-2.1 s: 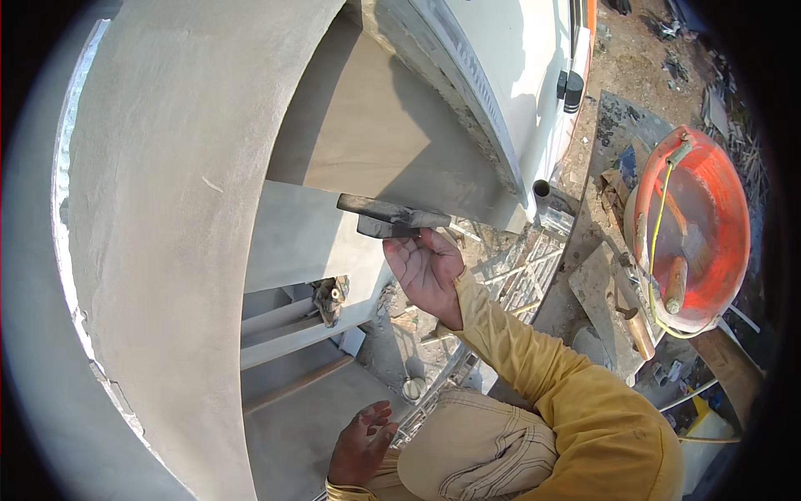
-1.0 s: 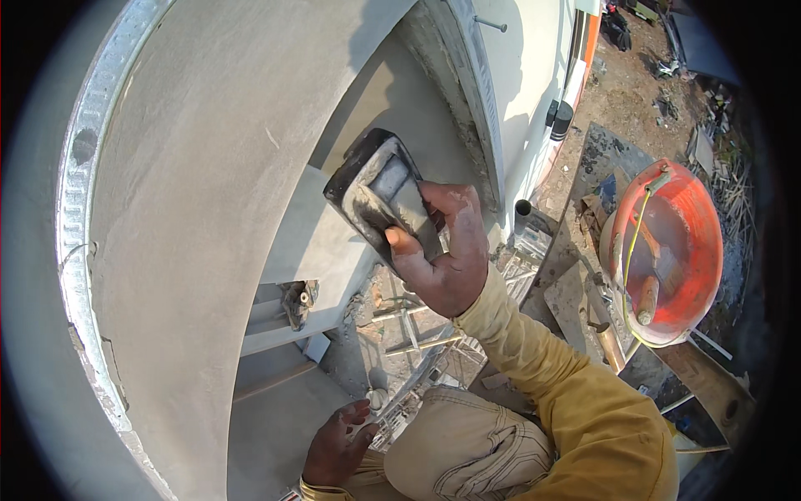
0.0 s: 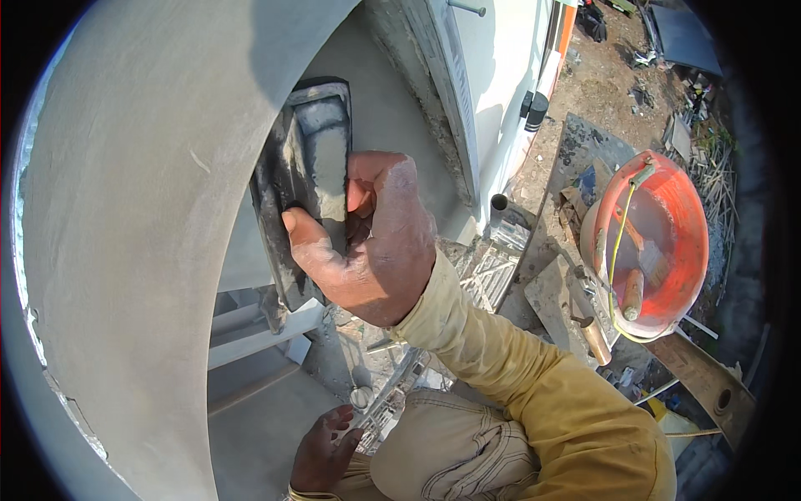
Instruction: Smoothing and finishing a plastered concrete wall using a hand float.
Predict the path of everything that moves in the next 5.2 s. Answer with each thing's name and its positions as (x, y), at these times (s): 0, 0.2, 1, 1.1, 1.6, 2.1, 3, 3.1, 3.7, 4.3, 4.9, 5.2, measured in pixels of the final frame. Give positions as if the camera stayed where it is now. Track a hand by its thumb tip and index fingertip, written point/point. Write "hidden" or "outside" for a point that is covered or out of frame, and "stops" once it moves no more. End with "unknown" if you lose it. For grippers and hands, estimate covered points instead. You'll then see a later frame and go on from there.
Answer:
black hand float: (304, 188) (355, 186) (418, 284) (409, 304) (318, 309) (257, 321) (204, 340) (209, 335) (258, 342) (248, 358) (166, 333) (171, 309)
left hand: (362, 434)/(347, 410) (362, 438)/(348, 414) outside unknown
right hand: (299, 226)/(351, 175) (350, 201)/(397, 173) (436, 273)/(423, 273) (417, 298)/(400, 294) (331, 262)/(296, 276) (246, 216)/(212, 239) (183, 269)/(169, 295) (190, 268)/(173, 295) (253, 313)/(224, 305) (254, 347)/(217, 315) (166, 284)/(166, 296) (200, 300)/(177, 274)

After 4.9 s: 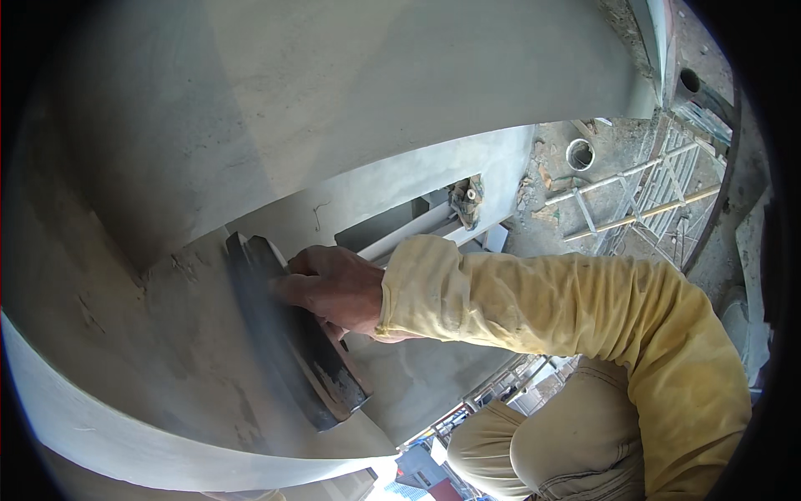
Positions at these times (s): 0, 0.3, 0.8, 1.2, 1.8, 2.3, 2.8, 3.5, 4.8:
black hand float: (297, 336) (269, 348) (285, 306) (289, 289) (297, 302) (270, 286) (267, 282) (305, 223) (283, 158)
left hand: (247, 461)/(185, 463) (250, 463)/(188, 468) (252, 462)/(192, 469) (257, 463)/(200, 472) (261, 464)/(204, 468) (261, 462)/(200, 465) (260, 459)/(195, 458) (258, 450)/(189, 446) unknown
right hand: (277, 295)/(295, 289) (292, 338)/(276, 294) (293, 295)/(283, 262) (272, 256)/(271, 237) (296, 286)/(286, 253) (264, 259)/(267, 235) (260, 245)/(261, 231) (430, 265)/(331, 212) (407, 196)/(323, 120)

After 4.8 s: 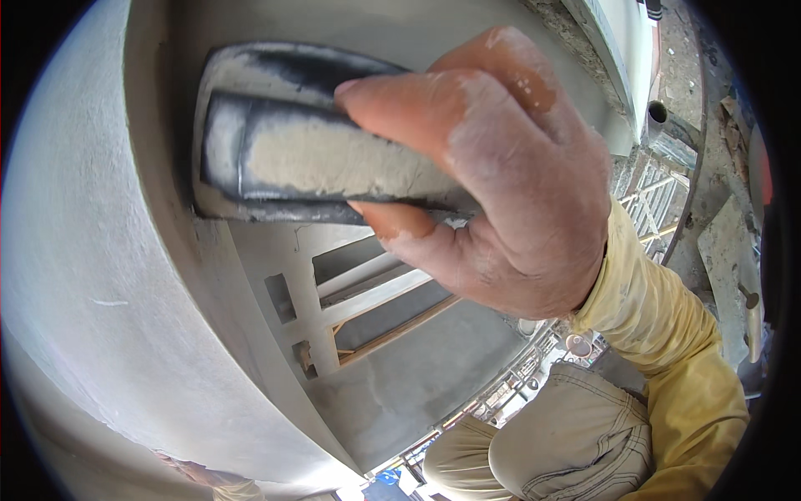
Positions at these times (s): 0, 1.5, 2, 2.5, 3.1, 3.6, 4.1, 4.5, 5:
black hand float: (332, 140) (491, 303) (513, 299) (356, 217) (388, 174) (344, 195) (412, 176) (436, 160) (568, 206)
right hand: (410, 185)/(374, 115) (518, 270)/(488, 254) (537, 263)/(498, 268) (568, 240)/(542, 246) (590, 239)/(571, 241) (597, 240)/(580, 242) (600, 237)/(586, 239) (602, 240)/(592, 241) (585, 264)/(585, 232)

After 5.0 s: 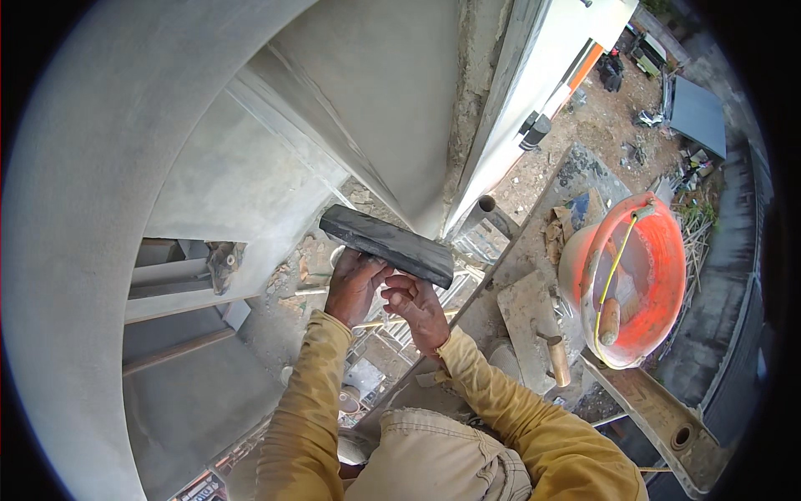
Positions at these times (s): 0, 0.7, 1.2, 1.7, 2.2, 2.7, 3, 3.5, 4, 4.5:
black hand float: (387, 245) (357, 90) (408, 180) (393, 190) (284, 135) (401, 237) (410, 225) (368, 228) (285, 125) (279, 140)
left hand: (379, 255)/(377, 234) (390, 284)/(402, 269) (396, 287)/(403, 279) (386, 293)/(393, 286) (395, 301)/(401, 292) (400, 270)/(397, 262) (370, 254)/(370, 261) (379, 249)/(330, 241) (329, 170)/(281, 142) (296, 161)/(266, 141)
right hand: (391, 298)/(393, 274) (372, 99)/(421, 54) (414, 174)/(440, 167) (409, 160)/(434, 177) (347, 72)/(389, 97) (422, 233)/(412, 237) (415, 238)/(434, 230) (355, 270)/(390, 239) (410, 288)/(421, 269) (412, 304)/(419, 290)

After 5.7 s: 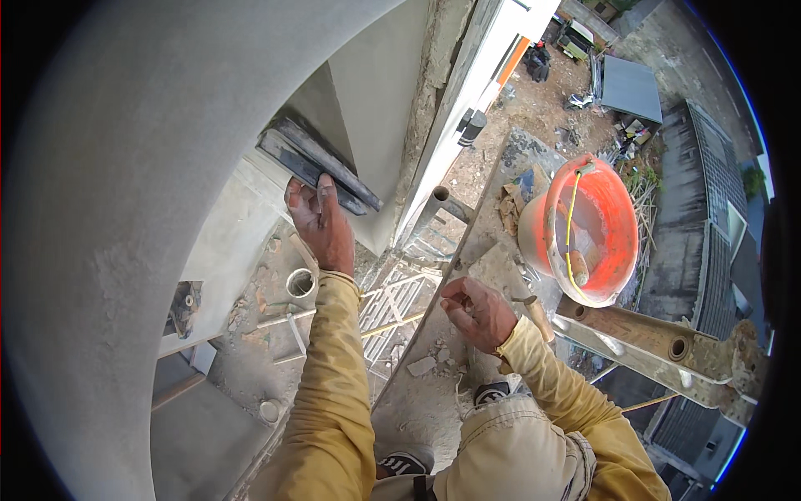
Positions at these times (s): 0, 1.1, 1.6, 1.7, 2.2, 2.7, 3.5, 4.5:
black hand float: (319, 165) (335, 169) (322, 142) (313, 103) (307, 102) (303, 103) (324, 167) (307, 146)
left hand: (327, 178)/(307, 171) (348, 170)/(323, 157) (330, 150)/(303, 131) (319, 139)/(291, 117) (312, 138)/(283, 115) (309, 137)/(278, 113) (339, 178)/(314, 159) (314, 152)/(294, 138)
right hand: (451, 308)/(451, 295) (479, 283)/(473, 272) (496, 295)/(492, 285) (494, 294)/(490, 284) (489, 287)/(487, 279) (496, 283)/(491, 273) (484, 280)/(479, 272) (465, 277)/(463, 268)

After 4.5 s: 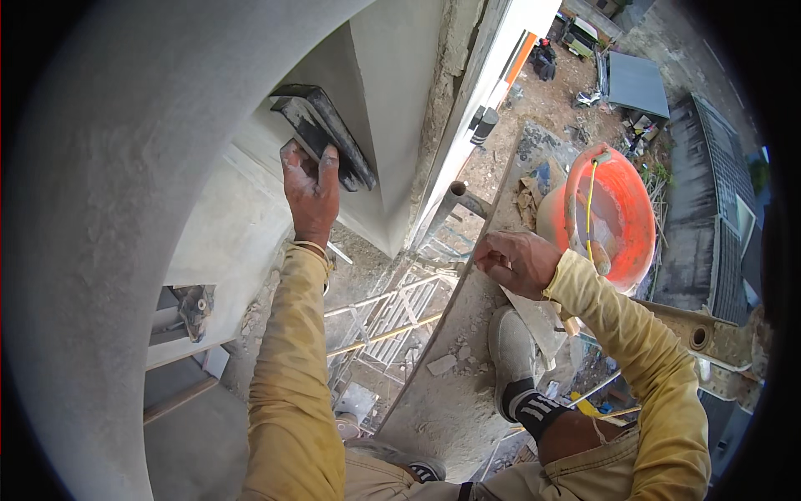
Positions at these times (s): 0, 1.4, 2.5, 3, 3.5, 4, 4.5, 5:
black hand float: (324, 135) (307, 120) (334, 150) (342, 203) (361, 218) (376, 102) (400, 174) (393, 213)
left hand: (332, 141)/(311, 127) (304, 123)/(288, 112) (342, 149)/(319, 139) (346, 206)/(333, 201) (357, 225)/(388, 220) (385, 266)/(399, 267) (377, 294)/(388, 292) (442, 479)/(456, 436)
right hand: (488, 268)/(485, 260) (485, 271)/(483, 263) (487, 269)/(484, 262) (450, 291)/(451, 284) (384, 221)/(403, 220) (398, 59)/(429, 52) (425, 144)/(434, 152) (417, 198)/(407, 203)

